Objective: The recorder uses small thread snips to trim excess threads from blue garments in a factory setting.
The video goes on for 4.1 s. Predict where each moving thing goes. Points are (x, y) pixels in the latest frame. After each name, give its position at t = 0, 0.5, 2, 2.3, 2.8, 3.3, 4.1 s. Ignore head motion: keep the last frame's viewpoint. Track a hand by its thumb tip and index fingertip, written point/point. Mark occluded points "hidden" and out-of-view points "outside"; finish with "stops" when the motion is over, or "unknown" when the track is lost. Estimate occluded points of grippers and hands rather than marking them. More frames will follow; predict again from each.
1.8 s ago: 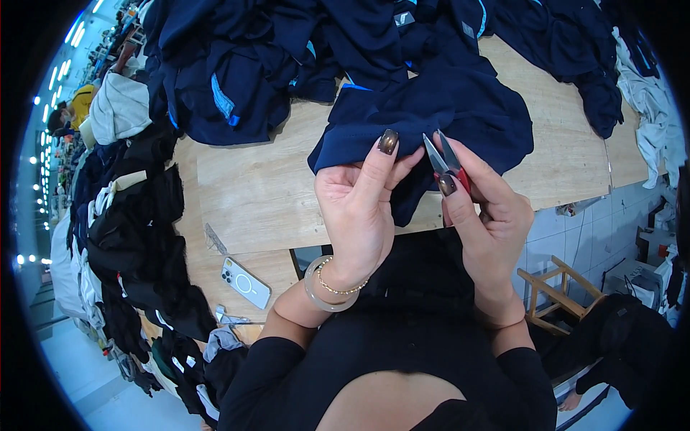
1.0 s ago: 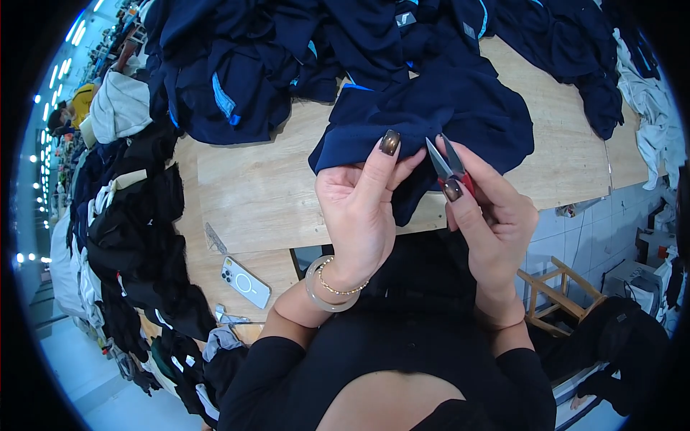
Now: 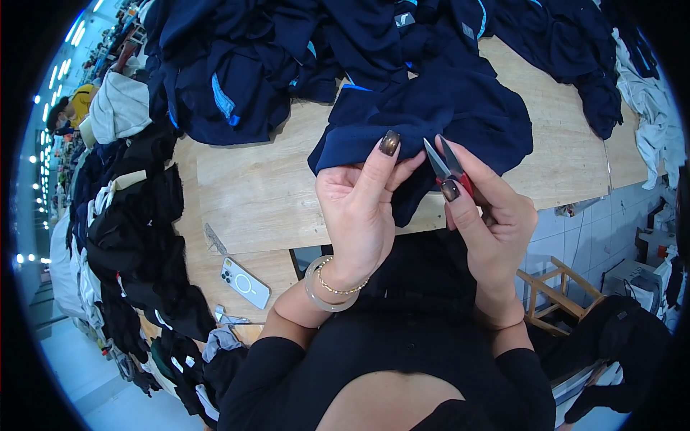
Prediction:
red-handled thread snips: (452, 179) (450, 175) (457, 173) (463, 177) (455, 182) (454, 179) (493, 150)
right hand: (450, 185)/(449, 140) (445, 183)/(446, 138) (455, 179)/(455, 131) (462, 187)/(460, 141) (454, 188)/(449, 144) (453, 187)/(448, 142) (496, 155)/(491, 114)

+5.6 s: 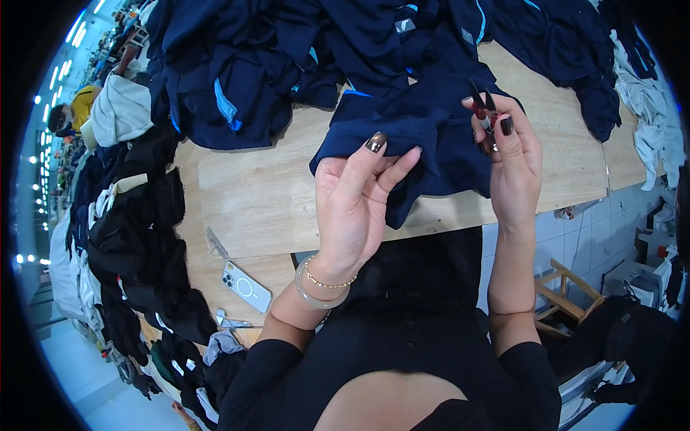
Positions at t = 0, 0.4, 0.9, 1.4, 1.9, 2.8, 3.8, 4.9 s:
red-handled thread snips: (487, 117) (495, 135) (525, 136) (413, 236) (487, 158) (519, 152) (467, 156) (467, 160)
navy garment with light blue trim: (433, 131) (436, 130) (433, 136) (403, 154) (413, 152) (423, 147) (432, 133) (433, 132)
left hand: (368, 142)/(387, 142) (368, 140)/(390, 142) (328, 134)/(349, 138) (284, 179)/(276, 161) (278, 166)/(287, 162) (319, 154)/(327, 161) (399, 146)/(409, 133) (404, 143)/(415, 132)
right hand: (497, 120)/(474, 100) (461, 148)/(466, 108) (495, 116)/(478, 118) (406, 231)/(412, 220) (481, 159)/(469, 154) (503, 154)/(494, 151) (449, 162)/(468, 152) (450, 169)/(469, 156)

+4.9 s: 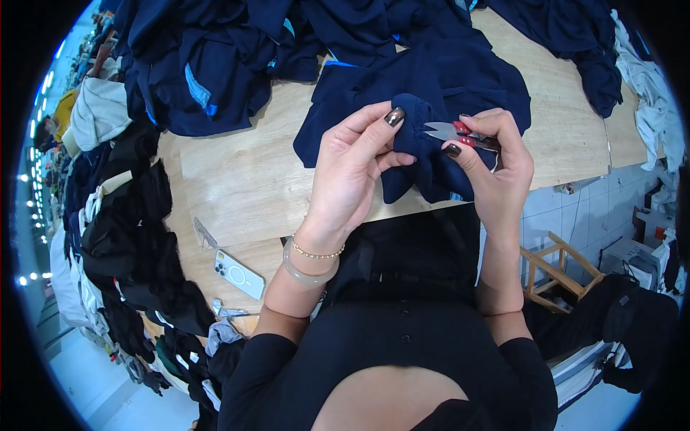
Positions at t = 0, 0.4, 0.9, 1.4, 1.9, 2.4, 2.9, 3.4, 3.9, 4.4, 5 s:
red-handled thread snips: (463, 134) (464, 136) (460, 135) (464, 134) (462, 135) (466, 133) (460, 135) (473, 151) (457, 137) (481, 129) (456, 139)
left hand: (389, 117)/(402, 103) (386, 118)/(399, 105) (388, 119)/(403, 106) (391, 122)/(403, 109) (393, 122)/(406, 110) (397, 120)/(402, 108) (401, 126)/(410, 115) (367, 105)/(378, 103) (377, 107)/(386, 107) (373, 109)/(387, 107) (372, 111)/(385, 107)
right hand: (443, 144)/(465, 128) (443, 146)/(465, 131) (439, 145)/(461, 129) (446, 148)/(472, 127) (445, 147)/(471, 128) (451, 143)/(474, 127) (445, 148)/(466, 130) (455, 155)/(473, 150) (439, 141)/(461, 136) (457, 132)/(480, 130) (437, 138)/(462, 136)

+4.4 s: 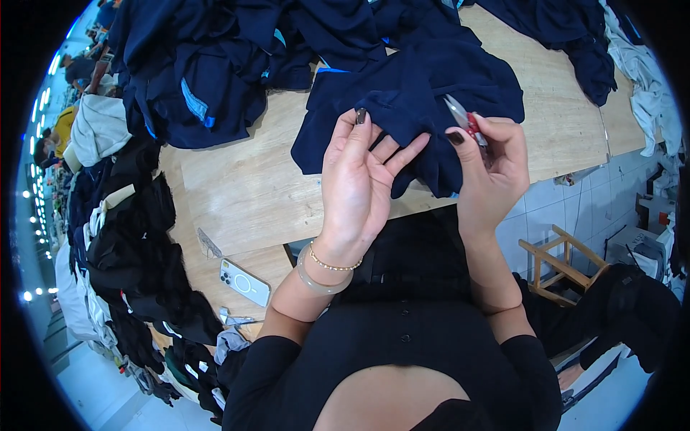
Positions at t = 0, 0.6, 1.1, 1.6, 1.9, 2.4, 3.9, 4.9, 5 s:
red-handled thread snips: (470, 125) (447, 136) (454, 133) (527, 128) (493, 151) (470, 97) (472, 128) (463, 137) (460, 140)
navy garment with light blue trim: (416, 106) (416, 105) (417, 104) (417, 109) (416, 107) (413, 124) (414, 111) stops
left hand: (362, 113)/(376, 110) (362, 115)/(375, 110) (368, 116)/(379, 113) (375, 114)/(382, 114) (404, 139)/(405, 102) (344, 146)/(360, 115) (401, 129)/(416, 136) (392, 119)/(409, 120) (396, 119)/(412, 120)
right hand: (446, 130)/(469, 126) (428, 137)/(452, 133) (440, 121)/(442, 99) (494, 100)/(490, 108) (462, 133)/(438, 116) (434, 105)/(407, 82) (433, 140)/(423, 127) (450, 147)/(458, 133) (443, 148)/(452, 131)

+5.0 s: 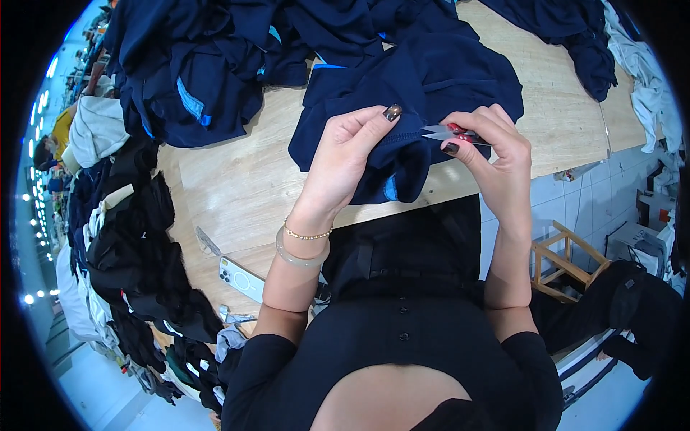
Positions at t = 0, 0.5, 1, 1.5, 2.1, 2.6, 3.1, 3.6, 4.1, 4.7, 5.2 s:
red-handled thread snips: (458, 135) (451, 133) (415, 130) (463, 86) (490, 75) (499, 66) (535, 108) (662, 150) hidden hidden outside
navy garment with light blue trim: (408, 105) (408, 104) (410, 106) (402, 113) (395, 111) (396, 107) (404, 108) (507, 102) (650, 238) hidden outside
left hand: (392, 115)/(409, 115) (392, 113)/(409, 116) (327, 72)/(352, 76) (253, 140)/(262, 118) (271, 125)/(279, 127) (286, 125)/(286, 124) (240, 163)/(239, 157) (283, 156)/(279, 142) (312, 178)/(302, 153) (318, 179)/(309, 157) (325, 181)/(316, 158)
right hand: (440, 143)/(450, 126) (435, 141)/(446, 123) (400, 148)/(395, 140) (444, 92)/(435, 93) (487, 65)/(485, 61) (481, 75)/(478, 61) (520, 104)/(521, 100) (639, 160)/(643, 122) unknown

